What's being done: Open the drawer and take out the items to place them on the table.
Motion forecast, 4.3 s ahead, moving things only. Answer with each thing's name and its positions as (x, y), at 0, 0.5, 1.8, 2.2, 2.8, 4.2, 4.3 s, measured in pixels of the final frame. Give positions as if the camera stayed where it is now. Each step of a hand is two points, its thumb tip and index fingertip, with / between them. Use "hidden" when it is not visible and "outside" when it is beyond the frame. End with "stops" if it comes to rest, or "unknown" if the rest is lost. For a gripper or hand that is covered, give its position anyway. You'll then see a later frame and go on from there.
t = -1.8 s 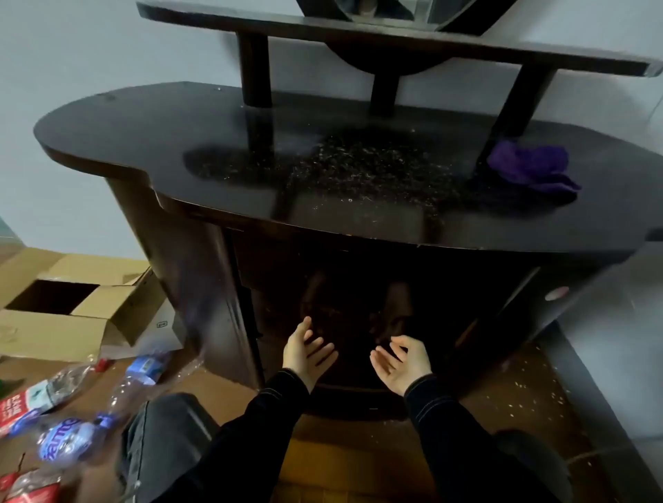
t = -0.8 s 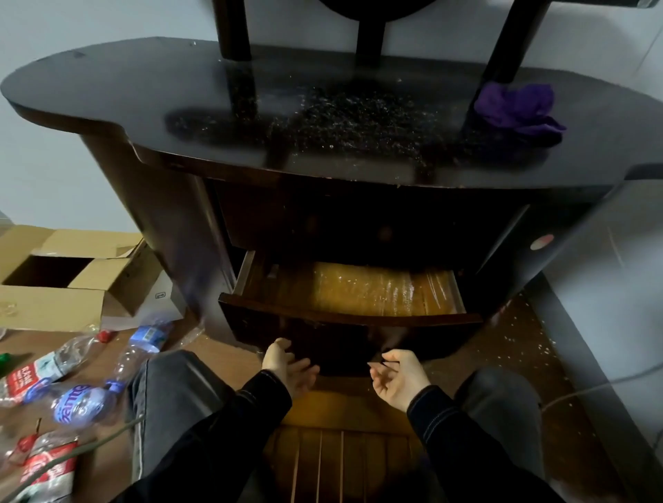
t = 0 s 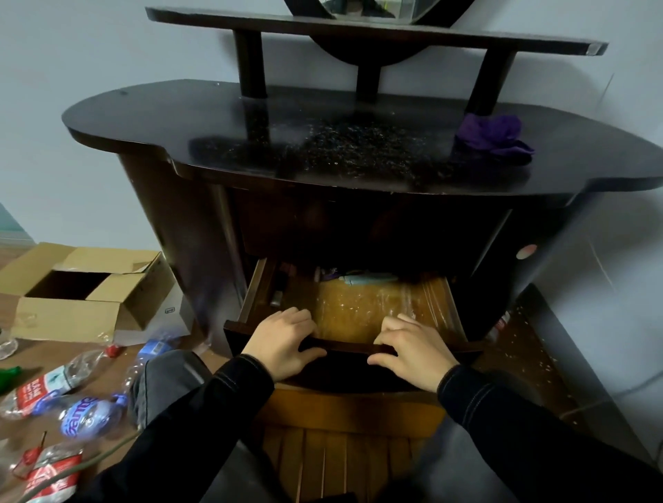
wooden drawer: (352, 315) (351, 352) (354, 347) stops
red pump bottle: hidden (297, 295) hidden (296, 296) (287, 295) (268, 89) (267, 88)
small white oval bottle: hidden (312, 280) (312, 280) (312, 280) hidden (334, 137) (331, 137)
left hand: (325, 351)/(313, 337) (323, 432)/(311, 415) (314, 290)/(302, 291) (300, 297)/(301, 297) (292, 300)/(296, 300) (288, 107)/(274, 90) (285, 112)/(274, 94)
right hand: (363, 353)/(371, 339) (369, 434)/(375, 415) (358, 326)/(354, 328) (340, 303)/(336, 298) (299, 271)/(298, 285) (339, 109)/(352, 108) (334, 121)/(341, 117)

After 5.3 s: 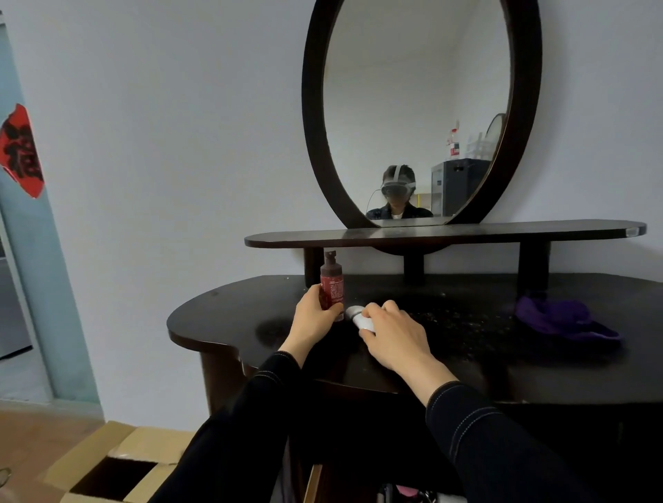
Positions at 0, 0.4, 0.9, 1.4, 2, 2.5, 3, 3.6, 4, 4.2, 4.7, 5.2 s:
light blue sealing clip: outside outside outside outside outside outside outside (355, 385) (385, 323) (389, 347) (388, 329) (380, 326)
light blue sealing clip: outside outside outside outside outside outside outside (412, 352) (428, 322) (427, 327) (436, 324) (440, 330)
left hand: (342, 304)/(331, 290) (321, 312)/(313, 296) outside outside/(406, 488) outside outside outside (353, 336)/(361, 352) (405, 307)/(391, 288) (405, 317)/(391, 296) (395, 337)/(396, 331) (374, 318)/(366, 332)
right hand: (360, 326)/(364, 308) (367, 340)/(370, 321) outside outside outside outside outside (444, 368)/(440, 366) (444, 325)/(441, 329) (432, 333)/(445, 318) (440, 327)/(451, 319) (450, 330)/(449, 322)

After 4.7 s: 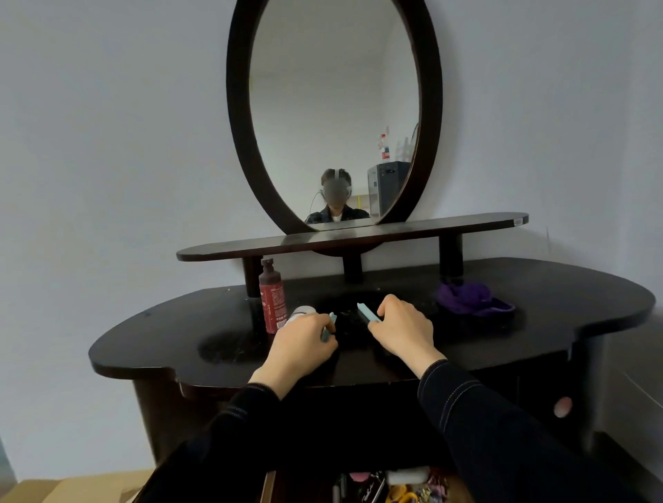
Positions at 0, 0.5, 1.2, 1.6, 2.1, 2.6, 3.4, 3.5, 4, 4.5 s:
light blue sealing clip: (371, 316) (374, 323) (359, 334) stops
yellow and blue scissors: (400, 495) (400, 495) (400, 495) (400, 495) outside outside outside outside outside (296, 403)
black and silver stapler: (372, 488) (372, 488) (372, 488) (372, 488) (372, 488) (372, 488) outside outside outside (362, 353)
left hand: (333, 333)/(334, 328) (311, 319)/(305, 333) outside outside outside outside outside outside (332, 498)/outside (286, 343)/(301, 368)
right hand: (373, 319)/(382, 310) (381, 321)/(379, 313) outside outside outside outside outside/(352, 491) outside/(355, 495) outside/(377, 502) (340, 328)/(348, 336)

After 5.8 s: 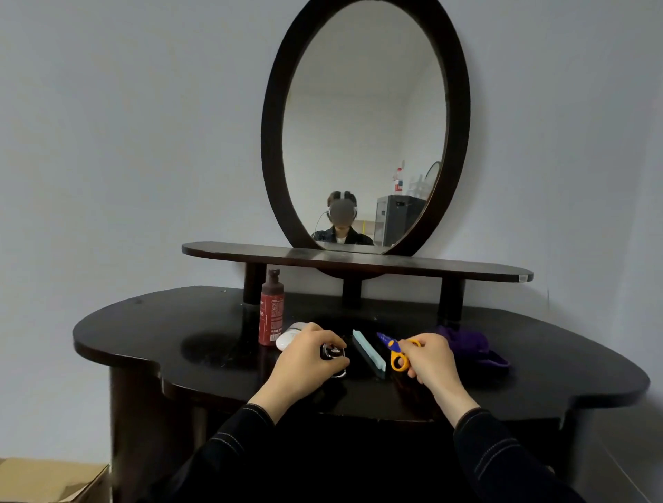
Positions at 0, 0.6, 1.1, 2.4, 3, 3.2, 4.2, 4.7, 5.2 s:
yellow and blue scissors: (400, 352) (358, 353) stops
black and silver stapler: (334, 358) (324, 355) (328, 344) stops
large pink binder clip: hidden hidden outside outside outside outside (389, 366) stops
black tube with pale tip: hidden hidden outside hidden outside outside (337, 365) (332, 365) (323, 363)
left hand: (348, 357)/(345, 344) (322, 343)/(321, 337) (311, 467)/(318, 429) outside outside outside (331, 368)/(342, 357) (321, 373)/(320, 356) outside
right hand: (403, 339)/(401, 352) (366, 354)/(373, 339) (408, 449)/(408, 407) outside outside outside (391, 338)/(389, 341) (421, 342)/(413, 341) (424, 440)/(412, 438)

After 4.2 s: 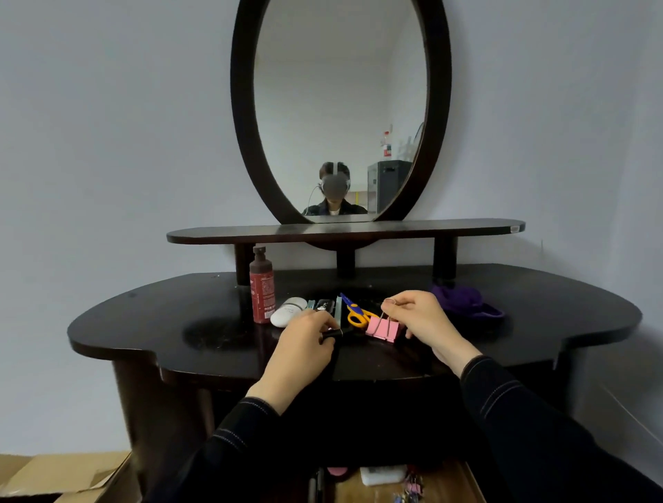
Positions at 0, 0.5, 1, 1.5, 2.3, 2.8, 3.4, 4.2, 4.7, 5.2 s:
black tube with pale tip: (331, 334) (327, 335) (305, 341) stops
white lotion bottle with red cap: (384, 475) (384, 475) (384, 475) (384, 475) (376, 471) outside outside outside outside (219, 325)
black jar with pink lid: (338, 472) (338, 472) (338, 472) (338, 472) (338, 472) (338, 472) (338, 472) (362, 492) (344, 443) (316, 348)
left hand: (326, 337)/(336, 326) (316, 343)/(314, 327) (326, 477)/(331, 470) outside outside outside/(343, 494) outside outside outside (230, 328)/(223, 337)
right hand: (384, 302)/(381, 305) (414, 303)/(406, 302) (419, 394)/(407, 393) outside/(379, 494) (374, 480)/(381, 476) outside (354, 487)/(358, 474) outside/(364, 497) (344, 467)/(333, 424) (310, 363)/(308, 341)

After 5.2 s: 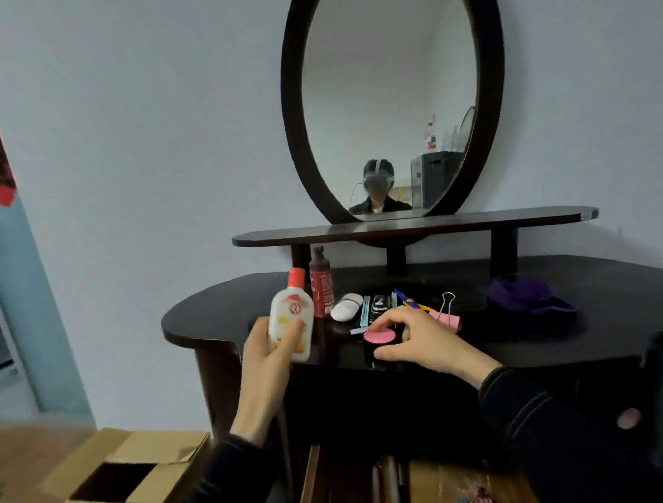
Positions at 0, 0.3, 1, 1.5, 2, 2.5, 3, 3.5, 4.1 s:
white lotion bottle with red cap: (291, 318) (295, 302) (297, 311) stops
left hand: (302, 321)/(295, 330) (298, 293)/(285, 288) (305, 332)/(294, 328) outside/(318, 488) outside/(317, 496) outside outside outside outside
right hand: (374, 355)/(370, 334) (374, 346)/(373, 331) (409, 329)/(406, 327) outside outside outside outside outside outside/(465, 492)

